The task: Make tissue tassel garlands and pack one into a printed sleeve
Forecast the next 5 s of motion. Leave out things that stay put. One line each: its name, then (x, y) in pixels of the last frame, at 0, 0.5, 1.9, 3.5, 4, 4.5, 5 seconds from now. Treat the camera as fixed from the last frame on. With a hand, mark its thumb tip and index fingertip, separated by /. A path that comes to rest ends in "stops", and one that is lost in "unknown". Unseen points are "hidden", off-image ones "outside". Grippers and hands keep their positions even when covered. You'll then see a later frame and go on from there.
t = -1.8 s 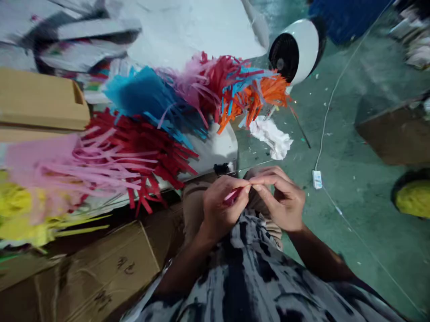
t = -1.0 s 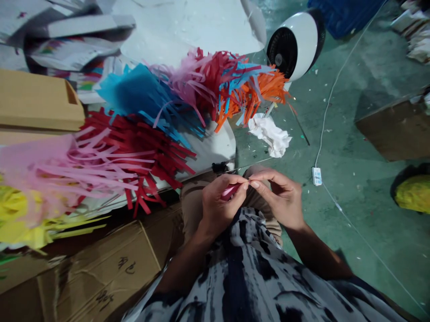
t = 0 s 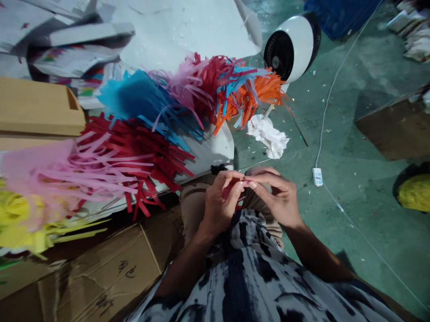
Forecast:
pink tissue tassel: (235, 190) (242, 192) (164, 90) hidden hidden hidden hidden
yellow fringed tissue sheet: (24, 222) (24, 222) (24, 222) (57, 202) (45, 202) (47, 207) (53, 208)
left hand: (242, 184)/(243, 178) (241, 189)/(245, 195) (28, 168)/outside (18, 251)/outside outside outside outside
right hand: (250, 184)/(246, 181) (255, 181)/(253, 180) (220, 149)/(213, 141) (121, 191)/(117, 188) (13, 235)/(18, 236) outside outside

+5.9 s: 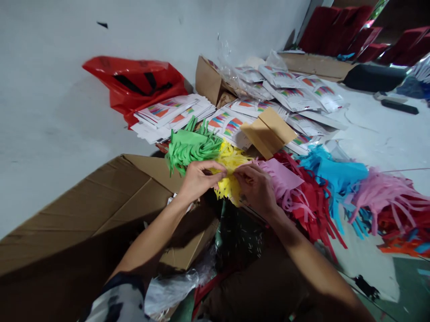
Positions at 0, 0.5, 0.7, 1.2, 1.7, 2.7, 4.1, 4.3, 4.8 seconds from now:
yellow fringed tissue sheet: (229, 170) (231, 171) (230, 162) (234, 139) (429, 115) outside (389, 283) (383, 278) (367, 262)
left hand: (226, 173)/(227, 173) (225, 157)/(228, 157) (220, 146)/(221, 146) (217, 122)/(217, 120) (216, 155)/(214, 140) outside (348, 285)/(401, 282) (353, 287)/(365, 287) (351, 249)/(344, 241)
right hand: (236, 173)/(233, 174) (242, 159)/(239, 160) (244, 150)/(241, 152) (250, 112)/(249, 117) outside outside (395, 309)/(370, 283) (403, 316)/(379, 289) (400, 285)/(398, 286)

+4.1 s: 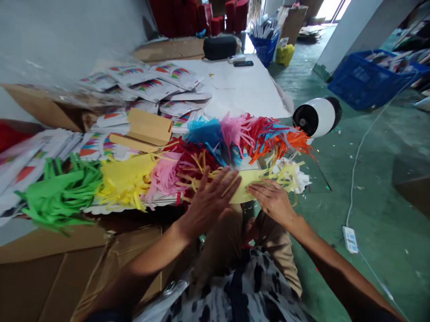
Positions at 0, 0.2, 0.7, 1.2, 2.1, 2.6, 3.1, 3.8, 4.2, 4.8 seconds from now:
yellow fringed tissue sheet: (245, 185) (245, 184) (242, 181) (242, 180) (242, 178) (248, 178) (248, 177) (246, 183) (245, 183) (250, 183)
left hand: (228, 204)/(240, 182) (236, 202)/(242, 196) (230, 180)/(229, 178) (228, 179)/(225, 178) (225, 187)/(228, 184) (241, 188)/(247, 184) (245, 186)/(244, 183) (236, 187)/(233, 190) (231, 181)/(227, 184) (236, 192)/(242, 189)
right hand: (257, 195)/(244, 192) (259, 196)/(248, 191) (258, 180)/(260, 181) (258, 178)/(262, 181) (264, 194)/(257, 187) (258, 187)/(256, 183) (253, 183)/(250, 184) (262, 187)/(259, 187) (260, 181)/(263, 185) (270, 195)/(258, 188)

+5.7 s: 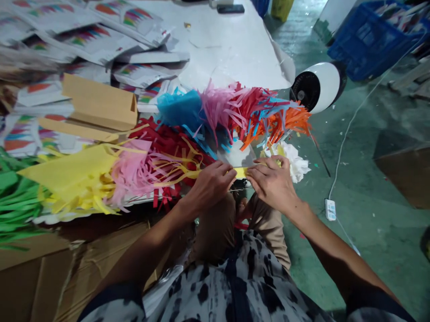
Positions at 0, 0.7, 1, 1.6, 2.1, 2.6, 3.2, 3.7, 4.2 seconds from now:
left hand: (235, 178)/(234, 179) (230, 178)/(230, 179) (224, 174)/(220, 175) (229, 176)/(233, 172) (227, 178)/(231, 176) (233, 173)/(230, 174) (225, 168)/(221, 168) (227, 175)/(230, 173) (227, 169)/(230, 176)
right hand: (249, 176)/(245, 174) (248, 174)/(245, 174) (254, 174)/(253, 175) (250, 173)/(245, 171) (262, 180)/(249, 173) (246, 172)/(246, 174) (249, 168)/(253, 170) (251, 178)/(244, 173) (245, 174)/(247, 175)

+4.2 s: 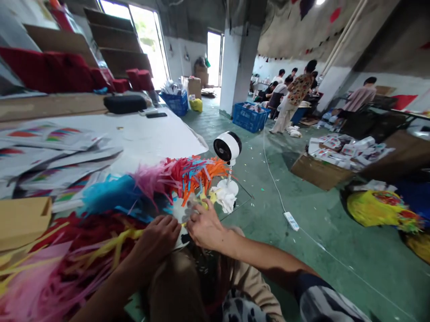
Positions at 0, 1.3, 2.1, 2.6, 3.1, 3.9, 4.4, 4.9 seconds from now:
yellow fringed tissue sheet: (184, 225) (171, 294) (177, 276) (179, 275) (167, 271) (114, 309) (117, 287) (114, 301)
left hand: (169, 231)/(176, 236) (186, 263)/(189, 263) (171, 252)/(173, 255) (176, 252)/(178, 256) (157, 244)/(158, 245) (119, 265)/(123, 261) (115, 257)/(123, 262) (111, 263)/(118, 266)
right hand: (188, 227)/(191, 226) (192, 246)/(183, 248) (176, 240)/(174, 245) (177, 242)/(168, 250) (175, 263)/(172, 267) (116, 229)/(119, 235) (141, 169)/(142, 167) (125, 153)/(127, 152)

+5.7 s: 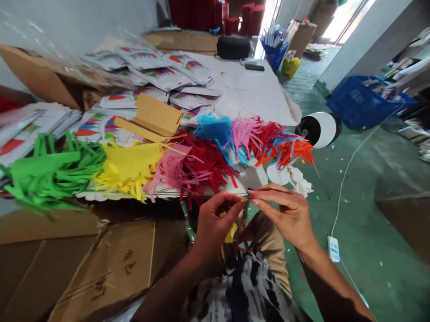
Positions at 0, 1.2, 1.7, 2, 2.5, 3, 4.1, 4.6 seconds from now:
yellow fringed tissue sheet: (232, 225) (236, 224) (241, 221) (243, 226) (247, 224) hidden (243, 128) (243, 128)
yellow fringed tissue sheet: (131, 165) (131, 165) (131, 165) (131, 165) (131, 165) (131, 165) (102, 138) hidden
left hand: (245, 203)/(242, 205) (251, 215)/(242, 212) (254, 212)/(250, 209) (257, 213)/(257, 219) (252, 211)/(250, 222) (226, 212)/(229, 219) (41, 93)/(37, 93) unknown
right hand: (253, 201)/(249, 196) (253, 210)/(252, 210) (259, 207)/(257, 209) (259, 208)/(261, 214) (259, 205)/(252, 207) unknown

